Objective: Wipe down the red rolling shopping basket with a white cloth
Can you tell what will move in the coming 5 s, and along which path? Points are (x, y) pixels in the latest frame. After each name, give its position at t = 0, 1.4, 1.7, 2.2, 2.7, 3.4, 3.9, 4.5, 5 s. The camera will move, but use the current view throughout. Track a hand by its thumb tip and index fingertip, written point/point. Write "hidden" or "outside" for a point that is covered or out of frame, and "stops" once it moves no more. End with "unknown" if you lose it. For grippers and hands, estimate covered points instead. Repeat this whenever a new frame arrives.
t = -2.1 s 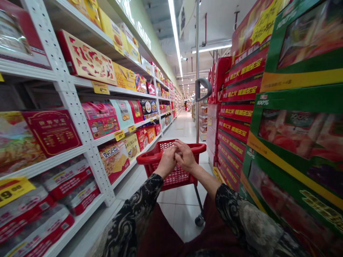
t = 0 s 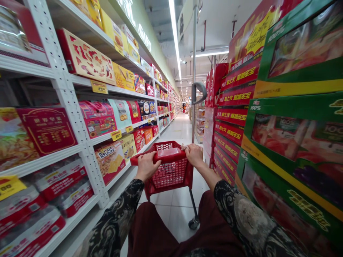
red rolling shopping basket: (167, 169) (169, 168) (170, 168) (173, 168) stops
white cloth: (184, 148) (177, 146) (180, 145) (172, 148) (176, 147) (174, 147) (173, 147) (173, 147) (165, 151)
left hand: (159, 159)/(156, 153) (162, 160)/(160, 152) (157, 162)/(156, 156) (162, 161)/(160, 156) (167, 162)/(165, 156) (167, 164)/(166, 156) (161, 163)/(160, 159) stops
right hand: (187, 148)/(186, 149) (179, 147)/(179, 149) (181, 147)/(182, 149) (176, 151)/(174, 149) (180, 148)/(179, 147) (178, 147)/(177, 147) (176, 149)/(175, 148) (178, 149)/(177, 149) (169, 152)/(167, 152)

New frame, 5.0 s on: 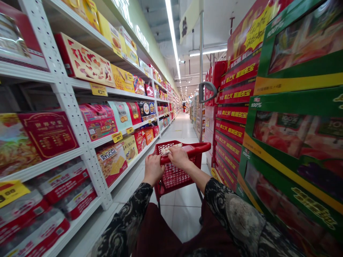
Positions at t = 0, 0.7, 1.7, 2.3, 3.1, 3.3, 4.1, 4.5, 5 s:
red rolling shopping basket: (177, 170) (177, 170) (178, 170) (178, 169) (172, 168) (169, 170) (162, 169) (162, 172) (161, 173)
white cloth: (166, 152) (170, 150) (174, 149) (177, 148) (183, 145) (182, 146) (178, 152) (176, 155) (185, 153)
left hand: (162, 165)/(162, 159) (162, 165)/(163, 158) (165, 166)/(166, 159) (168, 163)/(164, 161) (180, 163)/(176, 162) (179, 162)/(176, 158) (180, 164)/(174, 157) (183, 164)/(177, 156) (179, 166)/(174, 161)
right hand: (169, 153)/(168, 152) (174, 152)/(173, 150) (178, 150)/(177, 150) (181, 149)/(179, 148) (188, 146)/(185, 146) unknown

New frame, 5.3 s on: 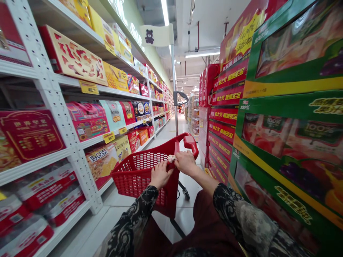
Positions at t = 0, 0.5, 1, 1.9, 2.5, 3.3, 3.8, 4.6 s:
white cloth: (171, 158) (172, 157) (173, 157) (165, 163) (172, 157) (175, 164) (173, 167) (171, 169)
left hand: (172, 168)/(168, 161) (171, 170)/(166, 162) (170, 173)/(164, 163) (170, 176)/(166, 163) (170, 176)/(166, 163) (174, 162)/(173, 161) (172, 165)/(172, 160) (168, 168)/(170, 163)
right hand: (176, 159)/(177, 158) (176, 158)/(178, 157) (177, 157)/(179, 156) (169, 163)/(169, 160) (175, 158)/(175, 154) (178, 150)/(177, 145) (174, 158)/(174, 155) (174, 160)/(175, 160)

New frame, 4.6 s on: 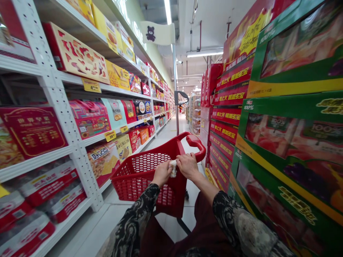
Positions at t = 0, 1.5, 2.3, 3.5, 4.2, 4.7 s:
red rolling shopping basket: (155, 176) (156, 177) (157, 177) (160, 175) (166, 172) (165, 172)
white cloth: (173, 168) (153, 174) (157, 173) (160, 172) (152, 176) (145, 177)
left hand: (170, 167)/(172, 162) (150, 173)/(152, 173) (154, 172)/(155, 172) (158, 172)/(159, 172) (149, 176)/(150, 175) (143, 177)/(144, 177)
right hand: (177, 159)/(177, 159) (179, 160)/(178, 161) (177, 159)/(178, 162) (173, 168)/(173, 164) (177, 171)/(176, 163) (175, 172)/(173, 164)

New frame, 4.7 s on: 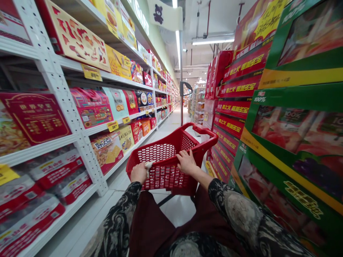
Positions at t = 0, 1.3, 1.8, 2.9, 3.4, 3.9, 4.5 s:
red rolling shopping basket: (168, 163) (166, 157) (164, 152) (173, 143) (171, 143) stops
white cloth: (148, 167) (158, 162) (146, 162) (149, 153) (141, 163) (153, 155) (142, 155)
left hand: (146, 167)/(147, 167) (155, 163)/(157, 158) (144, 162)/(145, 161) (149, 154)/(149, 149) (142, 162)/(141, 163) (157, 161)/(155, 162) (143, 167)/(144, 167)
right hand: (178, 163)/(176, 156) (167, 161)/(167, 156) (167, 157)/(167, 154) (173, 150)/(171, 145) (173, 148)/(171, 144) (157, 166)/(152, 157) (145, 164)/(140, 159)

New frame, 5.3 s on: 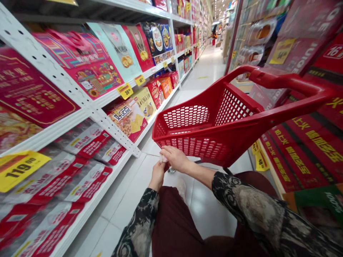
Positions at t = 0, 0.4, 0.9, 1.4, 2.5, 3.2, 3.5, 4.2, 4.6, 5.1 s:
red rolling shopping basket: (206, 127) (206, 127) (206, 127) (206, 127) (215, 126) (219, 124) (216, 123) (216, 124) (216, 123) (214, 120)
white cloth: (163, 158) (163, 156) (163, 139) (171, 133) (190, 136) (209, 131) (213, 143) (233, 144) (246, 133) (278, 116)
left hand: (168, 160)/(169, 160) (163, 157)/(172, 154) (169, 172)/(162, 161) (170, 169)/(163, 157) (185, 163)/(179, 149) (197, 160)/(190, 144) (200, 162)/(195, 146) (211, 160)/(207, 143) (222, 154)/(220, 136) (225, 148)/(224, 130)
right hand: (164, 159)/(159, 153) (168, 168)/(160, 157) (162, 153)/(159, 152) (165, 148)/(160, 145) (185, 151)/(178, 147) (201, 145)/(195, 139) (208, 155)/(203, 150) (228, 155)/(221, 150) (237, 145)/(228, 139) (265, 133)/(255, 123)

